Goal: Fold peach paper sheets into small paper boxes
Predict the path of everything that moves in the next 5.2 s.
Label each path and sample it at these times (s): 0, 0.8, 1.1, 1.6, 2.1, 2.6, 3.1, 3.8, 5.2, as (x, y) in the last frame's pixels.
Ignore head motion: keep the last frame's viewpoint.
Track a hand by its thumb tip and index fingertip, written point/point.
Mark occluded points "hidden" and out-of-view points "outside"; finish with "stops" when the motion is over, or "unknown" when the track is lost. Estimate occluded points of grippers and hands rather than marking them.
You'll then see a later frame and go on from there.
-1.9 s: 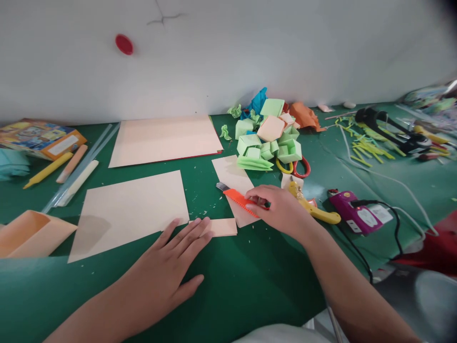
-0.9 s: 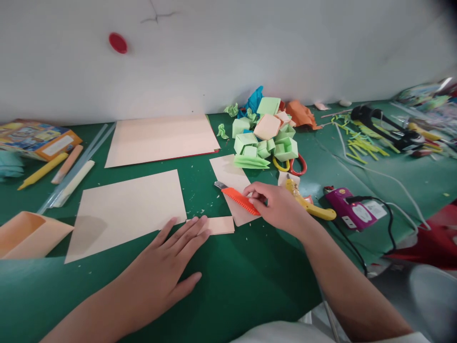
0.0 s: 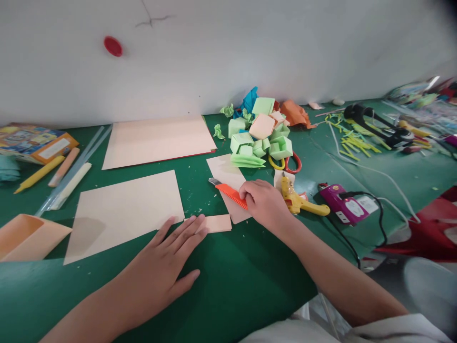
orange utility knife: (233, 194) (232, 195) (232, 195) (233, 195) (233, 196) (231, 197) (232, 197) (225, 205) (229, 201)
folded peach paper: (208, 224) (208, 224) (208, 224) (208, 224) (208, 224) (208, 224) (208, 224) (208, 224) (228, 218)
narrow peach paper sheet: (230, 186) (230, 186) (230, 186) (230, 186) (230, 186) (230, 186) (230, 186) (230, 186) (219, 188)
right hand: (251, 194)/(243, 200) (249, 197)/(248, 202) (248, 197)/(249, 201) (251, 198)/(250, 202) (249, 198)/(250, 201) (249, 201)/(247, 202) (249, 202)/(248, 202) (247, 201)/(240, 200) (245, 190)/(242, 182)

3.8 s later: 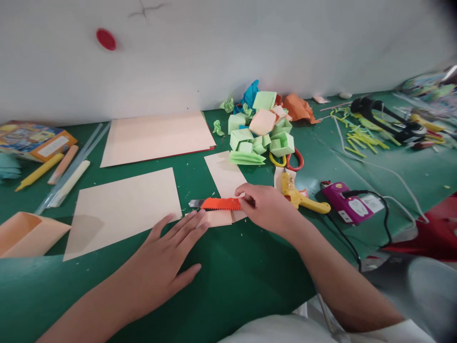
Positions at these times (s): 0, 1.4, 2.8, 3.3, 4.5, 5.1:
orange utility knife: (222, 204) (226, 200) (236, 182) stops
folded peach paper: (211, 219) (225, 217) (213, 218) (217, 215) (207, 227) (206, 226)
narrow peach paper sheet: (228, 184) (216, 186) stops
left hand: (200, 261)/(213, 225) (219, 242)/(226, 225) (196, 221)/(194, 198) (192, 220)/(200, 224) (184, 236)/(201, 234) (192, 246)/(211, 236)
right hand: (245, 200)/(238, 198) (243, 189)/(240, 180) (226, 207)/(224, 210) (229, 203)/(226, 204) (232, 236)/(213, 223) (226, 243)/(207, 225)

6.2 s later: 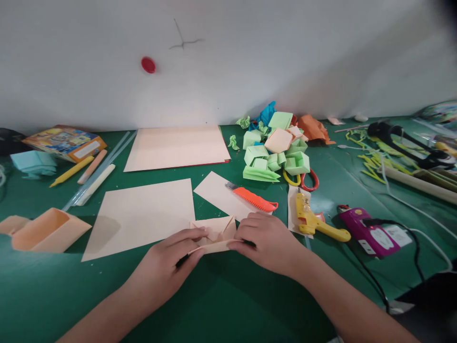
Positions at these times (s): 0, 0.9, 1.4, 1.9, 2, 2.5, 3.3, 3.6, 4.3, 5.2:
folded peach paper: (214, 235) (216, 229) stops
left hand: (202, 249)/(208, 246) (207, 238)/(212, 225) (206, 235)/(206, 223) (200, 234)/(204, 225) (199, 234)/(205, 225) (202, 245)/(209, 238) (202, 264)/(214, 246) (210, 281)/(220, 242) (212, 284)/(212, 247) (193, 280)/(203, 255)
right hand: (228, 244)/(241, 247) (236, 231)/(238, 239) (236, 226)/(243, 235) (234, 226)/(247, 234) (234, 226)/(247, 233) (234, 225)/(239, 226) (240, 224)/(236, 224) (239, 222)/(235, 225) (230, 247)/(218, 240) (245, 232)/(249, 243)

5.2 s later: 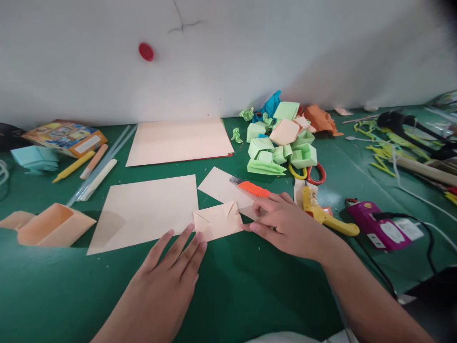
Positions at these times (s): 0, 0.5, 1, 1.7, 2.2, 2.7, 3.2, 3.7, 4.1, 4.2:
folded peach paper: (218, 222) (217, 221) (219, 226) (223, 229) (222, 230) (222, 230) (226, 229) stops
yellow hot glue gun: (319, 214) (319, 214) (319, 214) (319, 214) (319, 214) (319, 214) (319, 214) (317, 213) (330, 219) (333, 225)
left hand: (198, 274)/(208, 249) (208, 229)/(209, 223) (206, 221)/(209, 221) (197, 252)/(220, 237) (209, 266)/(223, 238) (210, 259)/(219, 237) (219, 246)/(223, 234) stops
right hand: (250, 226)/(254, 237) (245, 229)/(239, 235) (238, 223)/(220, 207) (244, 228)/(229, 231) (250, 238)/(233, 229) (251, 231)/(237, 232) (261, 229)/(249, 227) (333, 224)/(323, 192) (348, 235)/(339, 198) (353, 240)/(338, 206)

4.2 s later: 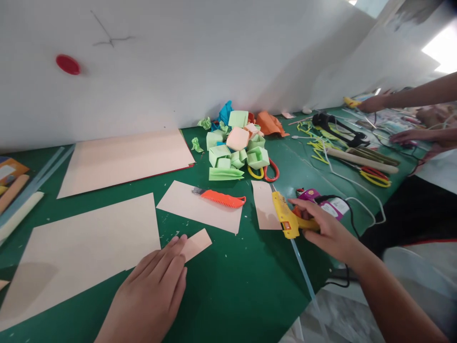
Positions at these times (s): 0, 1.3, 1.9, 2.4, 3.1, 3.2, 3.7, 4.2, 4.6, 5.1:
folded peach paper: (189, 249) (189, 249) (189, 249) (189, 249) (189, 249) (189, 249) (184, 257) (167, 266) (171, 266) (178, 262)
yellow hot glue gun: (289, 219) (283, 223) (283, 224) (284, 232) stops
left hand: (184, 272)/(189, 254) (185, 270)/(192, 252) (184, 272)/(192, 253) (184, 271)/(192, 252) (183, 273)/(192, 251) (184, 272)/(191, 254) (166, 281)/(171, 255) (152, 282)/(166, 256) (145, 285)/(159, 280) (158, 292)/(168, 270)
right hand: (305, 230)/(289, 202) (294, 229)/(289, 222) (296, 230)/(285, 216) (298, 238)/(285, 224) (302, 235)/(285, 221) (304, 236)/(286, 222) (275, 257)/(243, 234) (183, 281)/(167, 267) (194, 264)/(186, 275) (211, 279)/(188, 271)

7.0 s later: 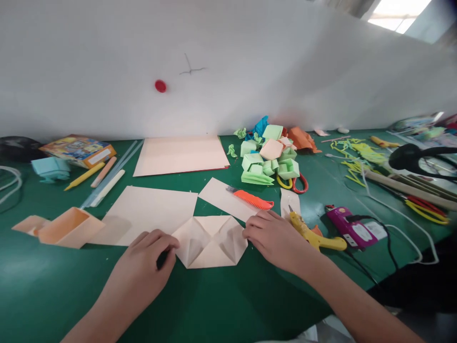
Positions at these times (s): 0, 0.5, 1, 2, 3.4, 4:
folded peach paper: (211, 241) (211, 244) (211, 246) (203, 234) (206, 236) (207, 235)
left hand: (172, 248)/(176, 249) (203, 282)/(210, 279) (217, 309)/(226, 298) (204, 261)/(210, 249) (197, 276)/(214, 252) (200, 300)/(203, 250)
right hand: (254, 236)/(248, 243) (227, 258)/(226, 247) (225, 266)/(217, 248) (223, 258)/(208, 245) (227, 244)/(218, 245) (220, 289)/(219, 241)

